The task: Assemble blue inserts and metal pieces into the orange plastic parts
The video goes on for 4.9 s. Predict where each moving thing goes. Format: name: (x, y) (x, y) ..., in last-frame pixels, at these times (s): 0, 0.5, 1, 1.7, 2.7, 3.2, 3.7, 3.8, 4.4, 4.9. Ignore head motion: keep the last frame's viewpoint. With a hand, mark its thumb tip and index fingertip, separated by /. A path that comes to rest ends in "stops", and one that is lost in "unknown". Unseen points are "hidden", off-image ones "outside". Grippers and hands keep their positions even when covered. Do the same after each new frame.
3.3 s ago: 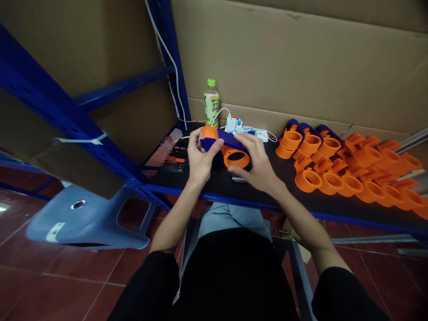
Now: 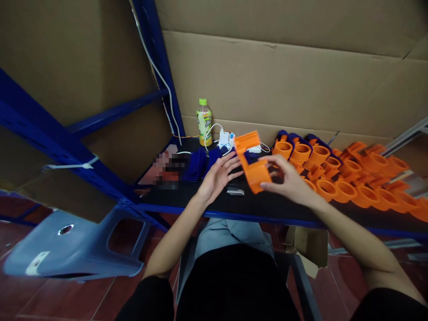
orange plastic ring part: (253, 163) (221, 182) (224, 184) (216, 182) (224, 183) (222, 184) (221, 185) (220, 185) (218, 185) (221, 188)
left hand: (221, 156)/(237, 155) (216, 152)/(228, 162) (217, 151)/(233, 164) (216, 155)/(222, 159) (229, 157)/(229, 160) (224, 155)/(229, 164) (227, 158)/(226, 164) (228, 159)/(226, 165) (229, 162)/(226, 166) (232, 165)/(231, 166)
right hand: (260, 182)/(261, 160) (243, 191)/(238, 187) (237, 196)/(239, 197) (242, 173)/(245, 174) (239, 165)/(241, 164) (244, 165)/(246, 165) (245, 166)/(245, 166) (245, 166)/(245, 166) stops

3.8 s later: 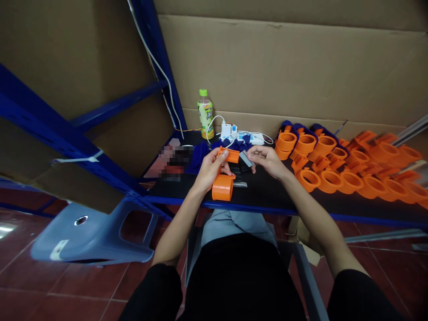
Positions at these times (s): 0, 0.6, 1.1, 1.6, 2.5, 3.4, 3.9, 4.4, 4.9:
orange plastic ring part: (223, 177) (221, 177) (224, 179) (226, 180) (218, 180) stops
left hand: (230, 151)/(229, 157) (232, 153)/(229, 158) (235, 157)/(234, 157) (237, 159)/(234, 157) (234, 165)/(223, 156) (230, 162)/(219, 156) (232, 163)/(221, 156) (231, 159)/(227, 157) (230, 161)/(226, 156)
right hand: (248, 158)/(248, 158) (248, 159)/(248, 159) (246, 160)/(247, 161) (245, 159)/(246, 159) (246, 160)/(249, 162) (236, 185)/(239, 182) (236, 178)/(241, 177) (238, 155)/(243, 160) (235, 157)/(240, 161)

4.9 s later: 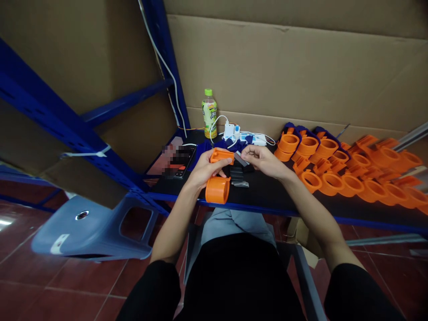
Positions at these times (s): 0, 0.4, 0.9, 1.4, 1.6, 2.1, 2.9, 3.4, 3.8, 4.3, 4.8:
orange plastic ring part: (218, 179) (219, 180) (227, 183) (224, 182) (222, 174) (223, 174) (239, 178) (228, 178) (226, 179) (226, 180) (229, 175)
small metal blade: (241, 160) (238, 156) (234, 157) (227, 151) (215, 146) (218, 145) hidden hidden hidden hidden hidden
black roller: hidden hidden hidden hidden hidden hidden (243, 154) (234, 152) (229, 152) (229, 154) hidden
small blue plastic insert: hidden hidden hidden hidden hidden hidden hidden hidden hidden (258, 144) (237, 148)
left hand: (234, 160)/(229, 155) (235, 162)/(229, 157) (245, 167)/(236, 162) (235, 156)/(234, 159) (225, 148)/(224, 147) (226, 151)/(222, 150) (245, 160)/(240, 157) (233, 152)/(233, 155) (229, 146)/(235, 153) (231, 147)/(234, 156) (227, 145)/(230, 150)
right hand: (239, 156)/(243, 161) (239, 156)/(242, 160) (238, 155)/(240, 158) (234, 137)/(236, 148) (247, 150)/(247, 152) (253, 172)/(253, 166) (249, 157)/(249, 152) (257, 148)/(251, 144) (262, 154)/(255, 146) (259, 145)/(258, 143) (241, 150)/(238, 145)

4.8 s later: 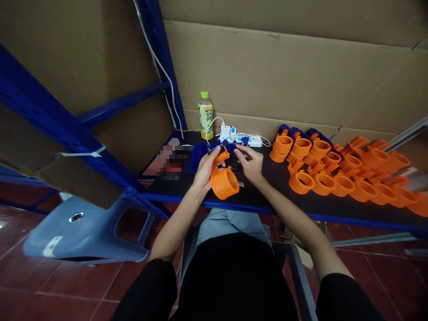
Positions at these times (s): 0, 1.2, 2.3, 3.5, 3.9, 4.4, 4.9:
orange plastic ring part: (223, 175) (224, 175) (226, 178) (228, 176) (233, 186) (229, 184) (228, 176)
small blue plastic insert: (231, 149) (225, 148) (226, 152) (220, 151) (233, 164) (223, 160) (217, 155)
blue plastic cover: hidden hidden hidden hidden hidden (198, 159) (200, 145)
left hand: (222, 145)/(224, 151) (222, 146)/(220, 150) (222, 149)/(221, 153) (226, 151)/(230, 155) (242, 168)/(242, 165) (230, 157)/(236, 156) unknown
right hand: (235, 150)/(233, 146) (231, 158)/(222, 148) (234, 159)/(228, 151) (242, 153)/(235, 147) (208, 146)/(213, 140) (196, 148)/(204, 141) (205, 139)/(206, 132)

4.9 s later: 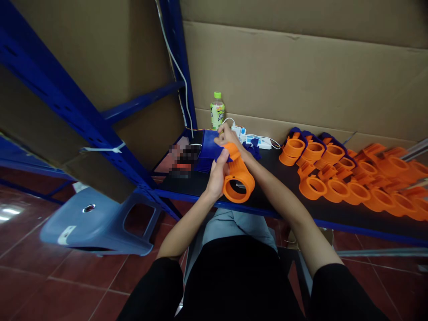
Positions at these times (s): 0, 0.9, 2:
orange plastic ring part: (240, 177) (237, 163) (238, 163)
small blue plastic insert: (231, 156) (220, 147) (229, 158)
blue plastic cover: (211, 144) (240, 149) (248, 155)
right hand: (217, 139)/(218, 132) (236, 157)/(235, 147) (243, 152)/(239, 145)

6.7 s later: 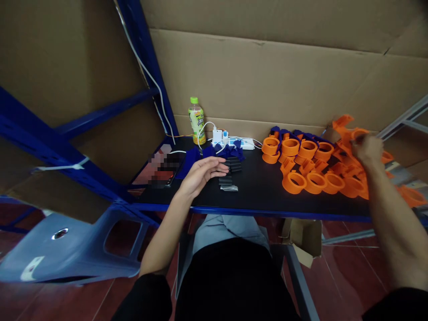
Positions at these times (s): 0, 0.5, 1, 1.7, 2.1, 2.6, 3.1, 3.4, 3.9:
orange plastic ring part: (350, 134) (225, 171) (211, 173) (213, 178) (212, 178) (214, 181) (219, 185) (214, 185) (208, 176)
small metal blade: hidden hidden (229, 188) (238, 159) (238, 160) (240, 157) (230, 156) (229, 157) (212, 146)
left hand: (220, 162)/(225, 162) (215, 157)/(220, 151) (209, 151)/(211, 151) (215, 157)/(220, 153) (215, 158)/(223, 150) (217, 160)/(223, 151) (228, 166)/(230, 156) (225, 164)/(225, 156) (210, 154)/(211, 153)
right hand: (349, 141)/(354, 139) (237, 179)/(238, 180) (233, 190)/(233, 190) (240, 159)/(244, 161) (239, 160)/(244, 162) (241, 159)/(246, 161) (236, 157)/(237, 159) (232, 153)/(232, 159) (229, 168)/(229, 164)

